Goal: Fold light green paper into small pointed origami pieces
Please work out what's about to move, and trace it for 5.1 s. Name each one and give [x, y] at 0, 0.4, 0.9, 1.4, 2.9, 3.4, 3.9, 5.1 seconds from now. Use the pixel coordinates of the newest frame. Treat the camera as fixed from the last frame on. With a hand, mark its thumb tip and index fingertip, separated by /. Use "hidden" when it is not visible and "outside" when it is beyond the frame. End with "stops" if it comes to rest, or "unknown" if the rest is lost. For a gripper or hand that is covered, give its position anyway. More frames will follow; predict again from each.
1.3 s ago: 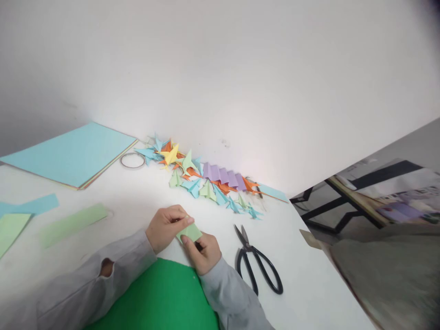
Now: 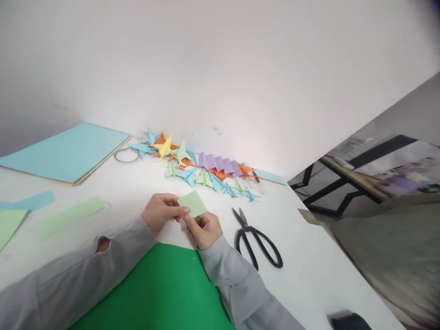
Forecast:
left hand: [192, 212]/[184, 210] [194, 211]/[182, 211] [192, 205]/[185, 211] [189, 199]/[184, 208] [189, 201]/[183, 203] [190, 203]/[185, 206] stops

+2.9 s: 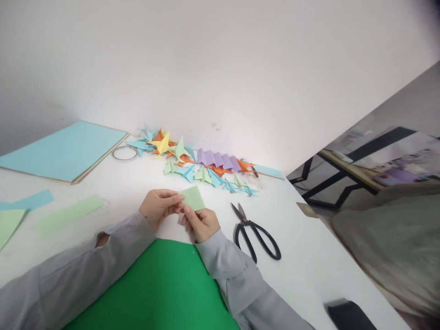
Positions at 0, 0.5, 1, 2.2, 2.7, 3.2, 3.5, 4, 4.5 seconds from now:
small folded light green paper: [192, 199] [194, 198] [194, 199] [196, 201] [194, 202] [189, 207] [187, 208] [188, 209] [188, 201]
left hand: [187, 197]/[182, 199] [188, 199]/[184, 202] [190, 201]/[184, 205] [190, 199]/[183, 205] [191, 203]/[186, 203] [192, 208]/[186, 213] [193, 209]/[188, 212] [189, 199]/[187, 206] [184, 190]/[181, 196]
right hand: [184, 206]/[180, 225] [185, 206]/[185, 221] [185, 206]/[185, 219] [186, 206]/[186, 222] [185, 207]/[186, 224] [179, 213]/[182, 230] [178, 215]/[181, 230] [178, 216]/[184, 232] [183, 209]/[185, 225]

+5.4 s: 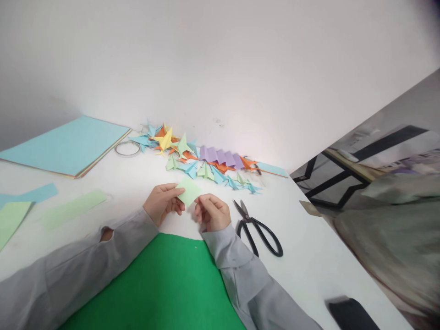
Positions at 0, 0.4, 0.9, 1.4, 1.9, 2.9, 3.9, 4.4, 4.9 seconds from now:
small folded light green paper: [188, 191] [196, 191] [194, 192] [196, 196] [192, 198] [182, 200] [187, 197] [189, 197] [190, 195]
left hand: [188, 189]/[185, 195] [190, 196]/[186, 173] [195, 198]/[190, 185] [193, 192]/[188, 193] [190, 188]/[186, 197] [187, 184]/[183, 189] [184, 190]/[189, 186] [189, 194]/[191, 187] [195, 199]/[190, 185]
right hand: [201, 195]/[196, 202] [205, 192]/[205, 200] [202, 191]/[203, 201] [205, 190]/[201, 203] [199, 200]/[198, 192] [186, 207]/[186, 198] [199, 198]/[193, 191] [191, 206]/[190, 199] [196, 204]/[192, 200]

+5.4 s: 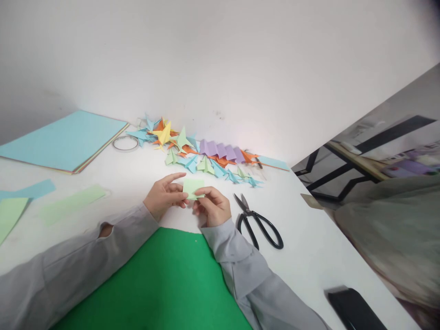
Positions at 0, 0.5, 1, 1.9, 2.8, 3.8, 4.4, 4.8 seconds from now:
left hand: [191, 194]/[186, 175] [194, 197]/[189, 200] [193, 199]/[187, 200] [183, 192]/[181, 192] [190, 197]/[186, 197] [197, 206]/[189, 203] [198, 204]/[190, 210] [200, 207]/[190, 209]
right hand: [198, 198]/[196, 194] [204, 200]/[201, 194] [198, 197]/[198, 190] [198, 199]/[193, 185] [199, 199]/[198, 195] [197, 190]/[200, 187] stops

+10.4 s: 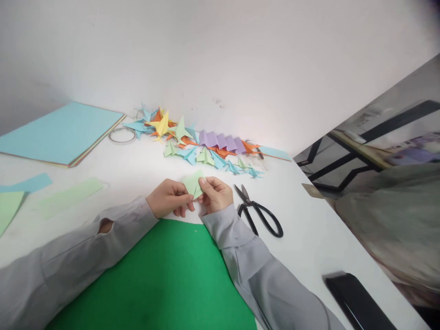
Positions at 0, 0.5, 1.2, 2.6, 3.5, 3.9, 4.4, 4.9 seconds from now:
small folded light green paper: [193, 184] [193, 184] [193, 184] [189, 185] [186, 190] [185, 189] [187, 193] [188, 190]
left hand: [198, 198]/[193, 208] [198, 199]/[193, 208] [199, 203]/[191, 207] [200, 197]/[192, 205] [198, 195]/[191, 201] [198, 197]/[191, 198] [198, 200]/[191, 204] [200, 201]/[193, 203]
right hand: [199, 178]/[198, 183] [199, 178]/[199, 183] [199, 178]/[199, 184] [193, 183]/[197, 190] [193, 183]/[198, 195] [193, 183]/[197, 195] [185, 191]/[187, 204] [190, 187]/[185, 204]

